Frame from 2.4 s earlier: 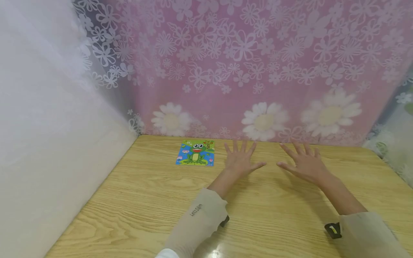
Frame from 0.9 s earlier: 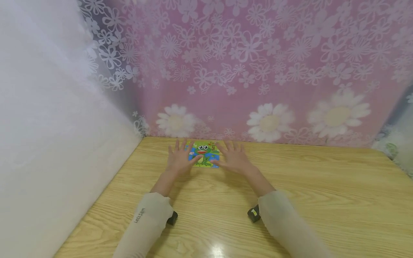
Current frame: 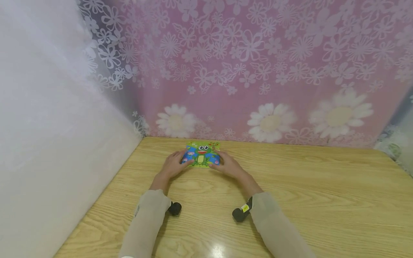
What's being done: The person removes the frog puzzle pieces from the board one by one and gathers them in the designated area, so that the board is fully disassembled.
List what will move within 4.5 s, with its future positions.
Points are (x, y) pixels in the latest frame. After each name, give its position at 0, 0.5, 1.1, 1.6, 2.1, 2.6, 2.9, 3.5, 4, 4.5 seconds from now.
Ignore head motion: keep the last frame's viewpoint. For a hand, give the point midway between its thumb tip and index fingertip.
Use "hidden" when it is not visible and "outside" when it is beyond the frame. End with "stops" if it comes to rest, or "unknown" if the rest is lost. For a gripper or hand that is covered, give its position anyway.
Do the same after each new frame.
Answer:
frog puzzle board: (202, 154) (203, 155) (205, 157) (209, 160) (214, 164) (219, 169) (221, 171) (226, 176) (230, 180) (233, 183)
green and blue corner puzzle piece: (193, 146) (193, 147) (196, 149) (198, 151) (203, 155) (208, 159) (209, 160) (214, 164) (217, 168) (220, 171)
frog eyes puzzle piece: (203, 147) (204, 147) (207, 150) (209, 152) (214, 155) (219, 159) (222, 161) (226, 166) (230, 170) (233, 172)
tree corner puzzle piece: (214, 147) (214, 147) (217, 150) (220, 152) (226, 155) (231, 159) (234, 161) (239, 166) (243, 169) (247, 173)
left hand: (195, 154) (196, 158) (199, 162) (202, 165) unknown
right hand: (216, 157) (218, 161) (221, 164) (225, 167) (231, 172) (237, 177) (239, 180) (245, 186) (250, 190) (254, 195)

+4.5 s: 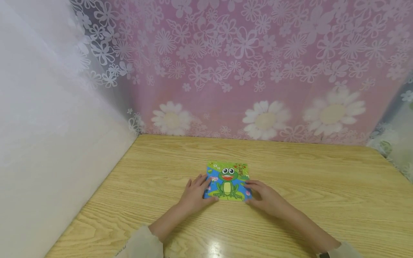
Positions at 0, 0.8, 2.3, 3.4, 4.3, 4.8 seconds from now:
frog puzzle board: (228, 181) (230, 185) (234, 192) stops
green and blue corner puzzle piece: (215, 168) (217, 172) (220, 178) stops
frog eyes puzzle piece: (228, 170) (230, 174) (234, 179) stops
tree corner puzzle piece: (241, 170) (243, 174) (248, 179) hidden (250, 178) (250, 178)
right hand: (248, 192) (251, 197) (254, 204) (225, 175) stops

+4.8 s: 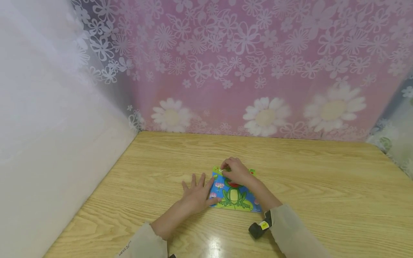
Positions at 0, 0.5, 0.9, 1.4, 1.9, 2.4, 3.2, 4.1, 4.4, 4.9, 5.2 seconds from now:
green and blue corner puzzle piece: (220, 173) (221, 173) (221, 173) (221, 173) (222, 174) (229, 171) (258, 170) (266, 176) stops
right hand: (226, 171) (227, 172) (227, 173) (226, 174) (227, 174) (233, 171) (262, 169) (271, 175) (271, 176) (271, 174) (267, 171)

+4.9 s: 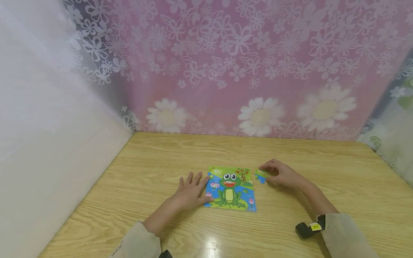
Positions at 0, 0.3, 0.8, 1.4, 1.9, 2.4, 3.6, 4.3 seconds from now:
right hand: (266, 173) (262, 170) (242, 171) (234, 174) stops

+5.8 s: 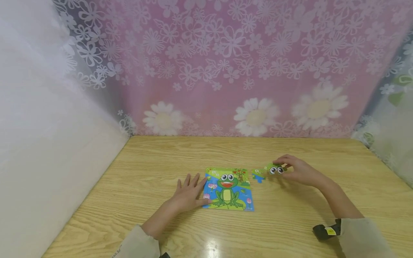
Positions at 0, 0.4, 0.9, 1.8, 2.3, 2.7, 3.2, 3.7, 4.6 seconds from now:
right hand: (281, 169) (282, 172) (282, 174) (281, 174) (278, 171) (258, 169) (243, 173) (242, 174) (242, 177)

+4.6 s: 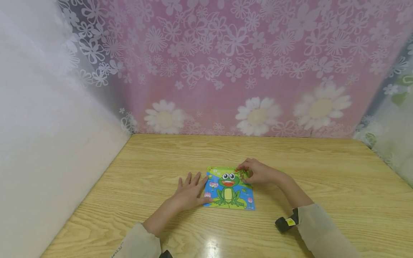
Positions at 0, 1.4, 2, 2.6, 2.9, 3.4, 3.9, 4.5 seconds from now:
tree corner puzzle piece: (244, 174) (260, 170) (289, 169) (297, 174) (296, 175) stops
right hand: (244, 176) (263, 168) (292, 169) (302, 172) (301, 173) (301, 174) (301, 173) (283, 168)

